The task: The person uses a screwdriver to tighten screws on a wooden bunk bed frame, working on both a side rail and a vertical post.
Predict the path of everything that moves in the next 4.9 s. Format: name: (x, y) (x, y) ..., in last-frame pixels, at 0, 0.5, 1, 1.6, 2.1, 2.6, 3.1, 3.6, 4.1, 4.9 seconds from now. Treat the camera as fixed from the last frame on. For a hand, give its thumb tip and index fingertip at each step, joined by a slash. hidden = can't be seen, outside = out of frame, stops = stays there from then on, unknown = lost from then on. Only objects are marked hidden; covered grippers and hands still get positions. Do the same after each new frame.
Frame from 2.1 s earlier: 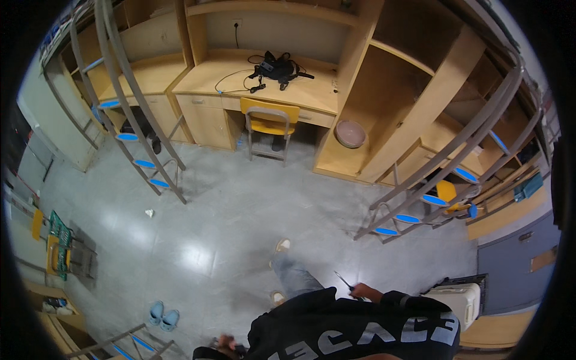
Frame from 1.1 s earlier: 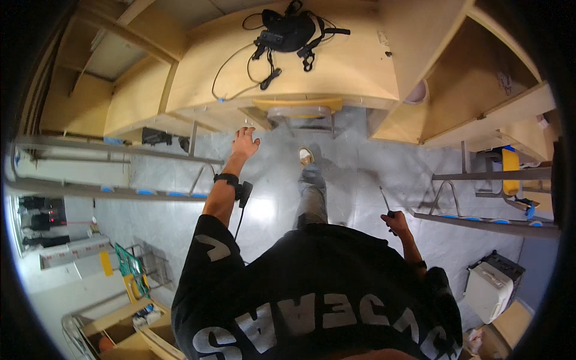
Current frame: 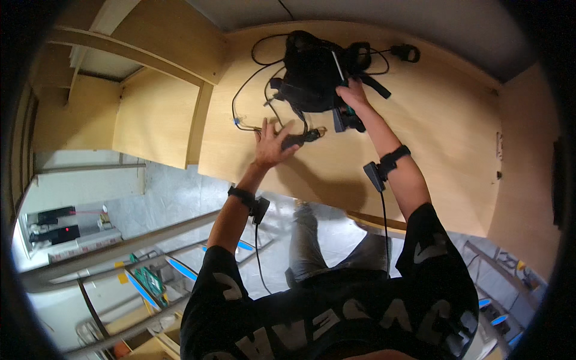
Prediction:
green-handled screwdriver: (345, 85) (342, 118) hidden hidden hidden hidden hidden (339, 176) (532, 289) hidden
black bag with straps and wires: (312, 76) (274, 55) (274, 55) (274, 55) hidden hidden hidden hidden hidden hidden
bundled black cable: (303, 138) (266, 111) (266, 111) (266, 111) hidden hidden hidden hidden hidden hidden
left hand: (298, 148)/(293, 124) (245, 149)/(236, 126) (218, 216)/(213, 213) (306, 205)/(298, 195) (415, 141)/(411, 128) (457, 134)/(460, 127) (471, 165)/(475, 156) (475, 170)/(475, 164) unknown
right hand: (336, 88)/(347, 74) (345, 136)/(349, 126) (321, 305)/(320, 305) (314, 300)/(311, 297) (354, 252)/(351, 250) (333, 181)/(330, 179) (344, 178)/(342, 177) (346, 179)/(345, 175) (541, 265)/(528, 288) unknown

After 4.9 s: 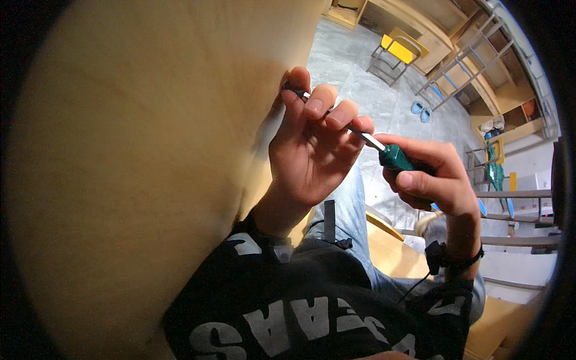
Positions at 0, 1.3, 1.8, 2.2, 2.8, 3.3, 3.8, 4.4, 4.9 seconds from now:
green-handled screwdriver: (383, 149) (407, 141) (387, 138) (363, 167) (391, 147) (418, 162) (405, 153) (397, 146) (386, 152)
small metal screw: (285, 85) (297, 83) (281, 79) hidden hidden hidden hidden hidden hidden
left hand: (279, 97)/(294, 68) (260, 99)/(263, 79) (251, 102)/(257, 79) (250, 99)/(249, 90) (258, 98)/(262, 82) (275, 105)/(270, 81) (281, 96)/(264, 88) (267, 87)/(261, 79) (275, 84)/(276, 86)
right hand: (403, 179)/(379, 146) (437, 174)/(411, 154) (404, 171)/(414, 145) (420, 187)/(387, 208) (430, 189)/(424, 170) (449, 200)/(458, 205) (429, 208)/(444, 155) (465, 188)/(430, 188) (422, 200)/(443, 162)

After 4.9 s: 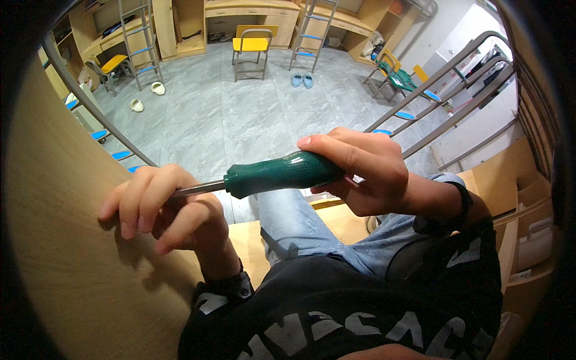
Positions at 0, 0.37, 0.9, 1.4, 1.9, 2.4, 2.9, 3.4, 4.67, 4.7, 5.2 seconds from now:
green-handled screwdriver: (240, 181) (237, 186) (235, 176) (237, 172) (239, 173) (239, 177) (239, 172) (240, 197) (246, 181) (247, 182) (252, 187)
left hand: (112, 211)/(107, 220) (112, 217)/(112, 229) (105, 216)/(110, 231) (109, 211)/(113, 227) (111, 204)/(112, 226) (107, 203)/(114, 233) (105, 207)/(108, 226) (105, 211)/(115, 218) (115, 210)/(124, 218) (116, 210)/(124, 217) (118, 210)/(123, 210)
right hand: (313, 189)/(301, 144) (320, 164)/(294, 205) (308, 125)/(320, 195) (330, 140)/(317, 175) (322, 188)/(312, 129) (319, 130)/(307, 190) (316, 186)/(312, 131) (331, 216)/(312, 196) (328, 168)/(298, 177) (325, 156)/(304, 183) (322, 149)/(337, 201)

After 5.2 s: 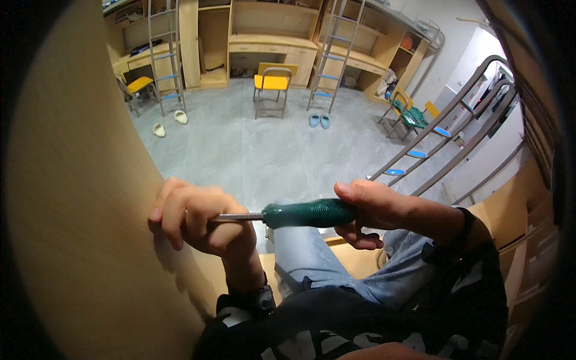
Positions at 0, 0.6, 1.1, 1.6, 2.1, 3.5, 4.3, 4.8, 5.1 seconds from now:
green-handled screwdriver: (273, 216) (273, 201) (277, 207) (267, 214) (269, 211) (267, 212) (273, 220) (274, 211) (273, 210)
left hand: (152, 220)/(157, 221) (138, 217)/(154, 225) (148, 214)/(145, 223) (147, 222)/(145, 225) (159, 226)/(168, 240) (158, 224)/(185, 250) (174, 228)/(220, 244) (168, 231)/(216, 240) (163, 228)/(192, 241)
right hand: (334, 185)/(347, 231) (330, 163)/(332, 218) (337, 174)/(339, 219) (330, 231)/(325, 191) (327, 222)/(328, 181) (323, 232)/(315, 198) (324, 229)/(323, 198) (338, 173)/(336, 231) (338, 191)/(339, 227)

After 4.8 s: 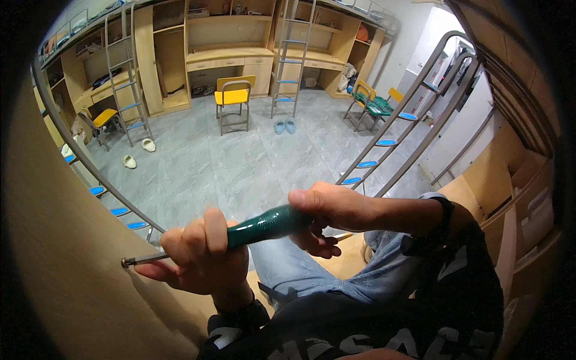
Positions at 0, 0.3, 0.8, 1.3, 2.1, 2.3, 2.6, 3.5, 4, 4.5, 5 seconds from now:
left hand: (141, 270)/(186, 273) (137, 267)/(165, 276) (123, 262)/(128, 264) (122, 270)/(132, 276) (124, 264)/(124, 271) (127, 266)/(129, 276) (128, 267)/(131, 277) (123, 265)/(131, 277) (121, 268)/(132, 278) (122, 266)/(125, 268) (117, 265)/(129, 280)
right hand: (291, 190)/(304, 245) (295, 207)/(305, 240) (292, 217)/(292, 234) (291, 243)/(275, 209) (291, 249)/(278, 220) (289, 241)/(276, 212) (292, 208)/(284, 237) (287, 231)/(271, 195) (284, 207)/(302, 242) (294, 246)/(290, 213) (286, 241)/(265, 204)

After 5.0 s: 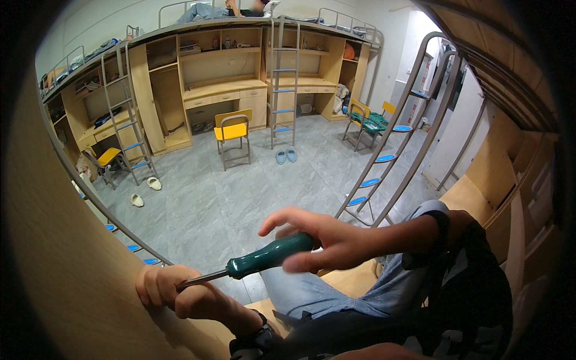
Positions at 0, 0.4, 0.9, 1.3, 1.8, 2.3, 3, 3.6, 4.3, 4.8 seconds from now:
green-handled screwdriver: (237, 268) (235, 267) (239, 268) (241, 265) (240, 266) (236, 263) (240, 260) (253, 249) (251, 256) (246, 271)
right hand: (289, 265)/(268, 234) (290, 249)/(292, 263) (294, 269)/(272, 241) (297, 266)/(275, 238) (298, 269)/(277, 238) (289, 254)/(261, 231) (293, 248)/(287, 244) (297, 217)/(277, 227) (304, 249)/(268, 223) (293, 229)/(309, 274)

